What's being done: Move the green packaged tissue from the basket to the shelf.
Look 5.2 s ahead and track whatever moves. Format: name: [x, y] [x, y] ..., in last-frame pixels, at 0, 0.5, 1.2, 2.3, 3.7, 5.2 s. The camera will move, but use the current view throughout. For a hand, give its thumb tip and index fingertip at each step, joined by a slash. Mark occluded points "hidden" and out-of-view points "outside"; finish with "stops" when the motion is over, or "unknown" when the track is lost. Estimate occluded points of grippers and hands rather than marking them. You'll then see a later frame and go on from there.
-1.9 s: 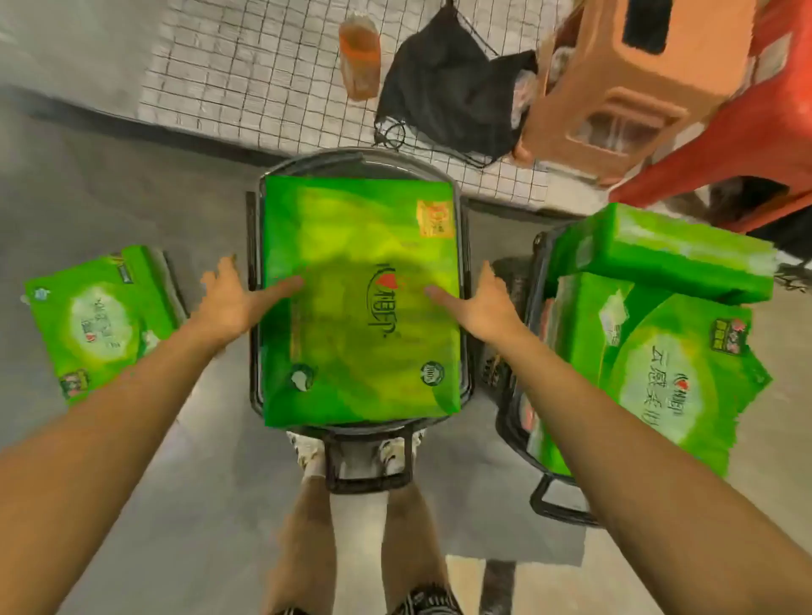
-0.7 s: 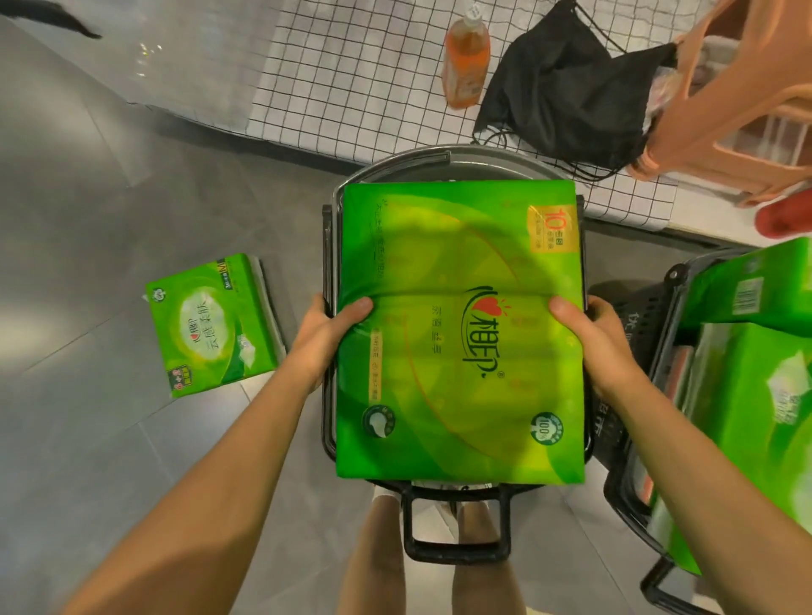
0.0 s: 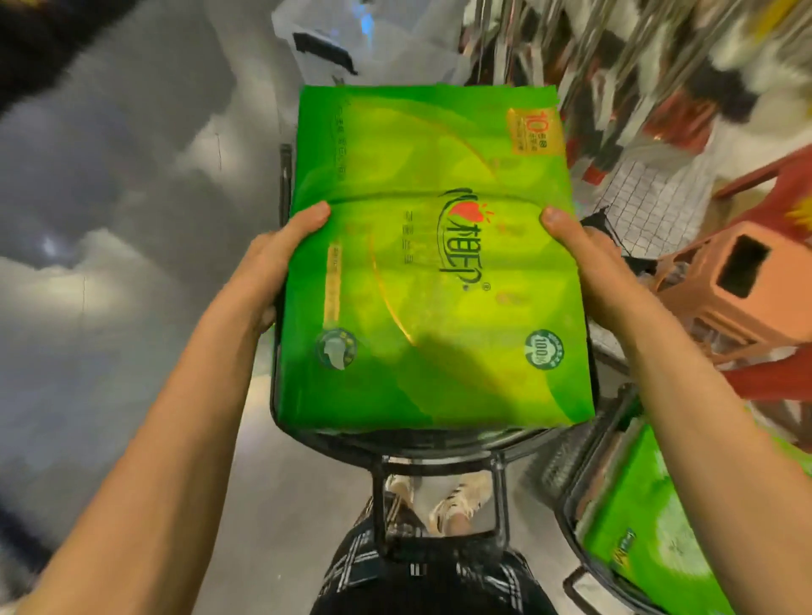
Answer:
black shopping basket: [434, 330] [365, 369] outside hidden hidden hidden
large green-yellow tissue roll pack: [434, 257] [325, 299] outside hidden hidden hidden
left hand: [335, 216]/[339, 231] [109, 318]/[184, 308] unknown
right hand: [543, 214]/[529, 228] [421, 162]/[422, 185] outside unknown

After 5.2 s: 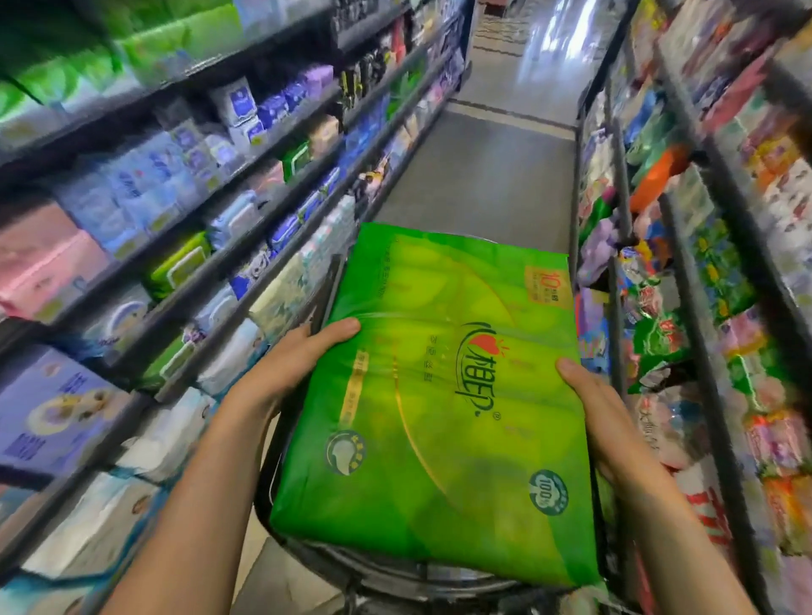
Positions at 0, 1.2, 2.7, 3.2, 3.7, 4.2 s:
black shopping basket: [438, 437] [344, 413] [359, 423] [359, 423] hidden hidden
large green-yellow tissue roll pack: [447, 393] [345, 414] [357, 420] [357, 420] hidden hidden
left hand: [350, 319]/[343, 327] [315, 437]/[301, 462] [292, 475]/[224, 526] outside unknown
right hand: [564, 362]/[552, 365] [354, 374]/[356, 371] [342, 356]/[296, 326] outside unknown

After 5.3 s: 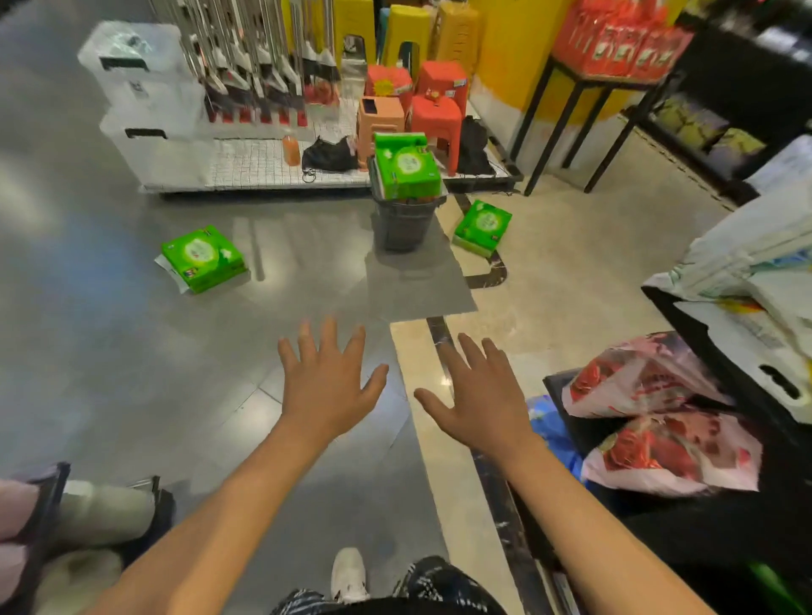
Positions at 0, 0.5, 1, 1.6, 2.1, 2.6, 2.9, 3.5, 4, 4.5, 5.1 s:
black shopping basket with assorted tissue packs: [406, 209] [406, 209] [406, 209] [406, 209] [406, 209] [406, 209] [406, 209] [403, 211] [403, 212] [399, 187] [390, 106]
green 6+2 tissue pack: [410, 170] [410, 170] [410, 170] [410, 170] [410, 170] [410, 170] [410, 170] [407, 170] [408, 170] [404, 140] [403, 41]
left hand: [379, 367]/[353, 332] [395, 252]/[373, 240] [421, 157]/[401, 154] [410, 101]/[395, 107] [406, 91]/[389, 101] [392, 130]/[376, 134] [390, 160]/[368, 162] [389, 160]/[375, 176] [390, 158]/[372, 176] [385, 124]/[372, 149] [371, 31]/[351, 66]
right hand: [418, 390]/[444, 359] [426, 252]/[445, 244] [440, 170]/[455, 164] [433, 98]/[447, 104] [435, 90]/[446, 102] [422, 127]/[435, 139] [420, 156]/[441, 160] [423, 155]/[436, 171] [423, 153]/[433, 172] [420, 129]/[423, 142] [415, 16]/[408, 35]

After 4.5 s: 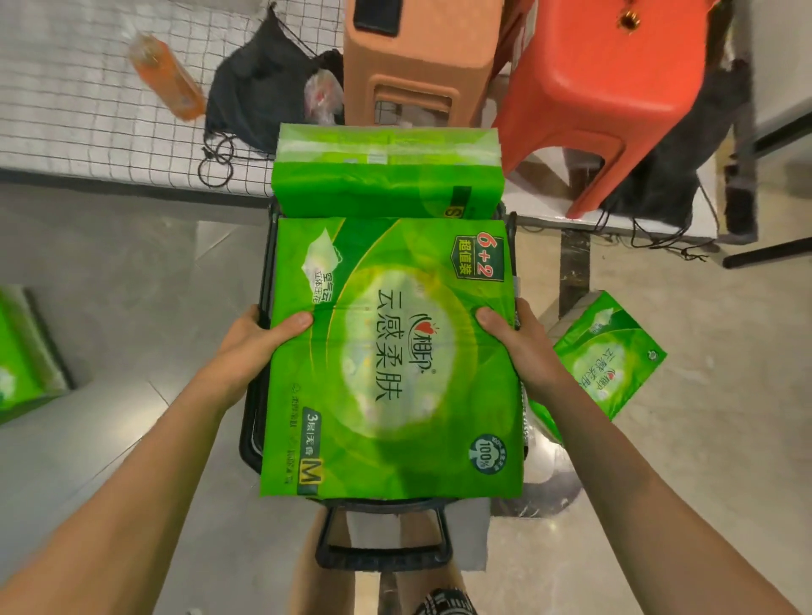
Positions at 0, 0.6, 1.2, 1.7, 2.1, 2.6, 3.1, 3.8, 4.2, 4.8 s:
black shopping basket with assorted tissue packs: [387, 361] [260, 419] outside outside outside outside hidden hidden hidden hidden

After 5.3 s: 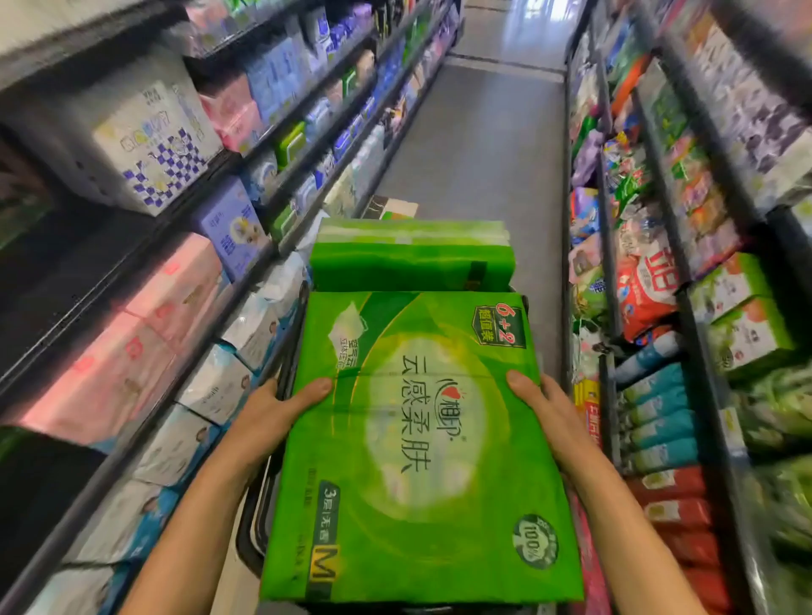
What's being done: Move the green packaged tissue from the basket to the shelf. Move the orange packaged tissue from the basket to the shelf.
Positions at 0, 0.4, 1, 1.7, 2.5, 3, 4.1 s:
black shopping basket with assorted tissue packs: [406, 457] [386, 343] [380, 286] [392, 340] [379, 351] [378, 347] [382, 358]
green 6+2 tissue pack: [420, 437] [392, 321] [376, 260] [389, 323] [377, 339] [375, 338] [380, 322]
left hand: [334, 381]/[315, 379] [306, 285]/[292, 311] [321, 242]/[307, 274] [356, 357]/[346, 365] [355, 363]/[345, 375] [352, 357]/[333, 387] [356, 245]/[321, 262]
right hand: [505, 375]/[510, 371] [432, 252]/[439, 259] [392, 207]/[400, 213] [384, 273]/[379, 274] [369, 302]/[364, 301] [370, 303]/[362, 297] [384, 221]/[361, 207]

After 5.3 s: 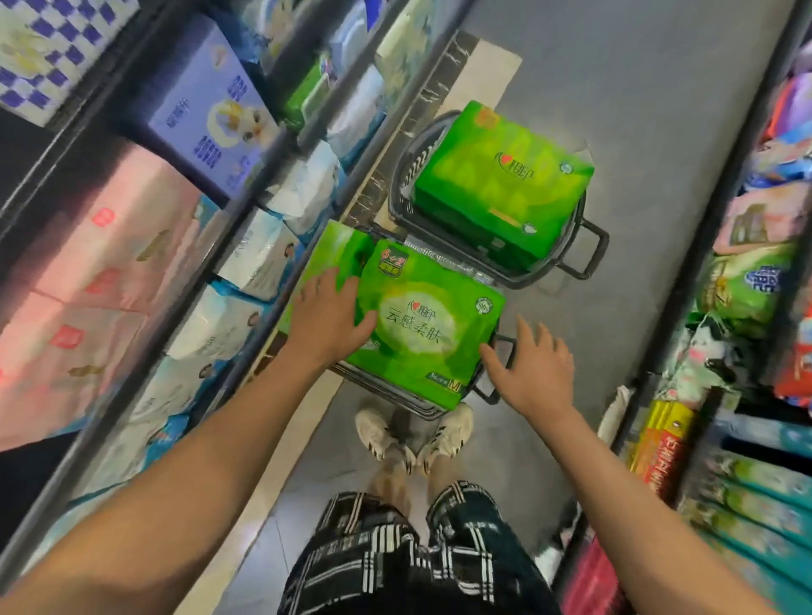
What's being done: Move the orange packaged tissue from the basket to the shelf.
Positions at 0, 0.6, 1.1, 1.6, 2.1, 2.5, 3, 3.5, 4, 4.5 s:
green 6+2 tissue pack: [421, 323] [419, 319] [432, 321] [405, 298] [244, 371] outside outside outside outside outside
left hand: [375, 311]/[349, 280] [383, 303]/[347, 282] [391, 292]/[365, 290] [324, 268]/[285, 258] [55, 408]/[49, 370] outside outside outside outside outside
right hand: [481, 341]/[520, 320] [456, 330]/[473, 336] [484, 329]/[485, 331] [496, 279]/[513, 274] [363, 272]/[399, 238] [54, 539]/[135, 420] outside outside outside outside

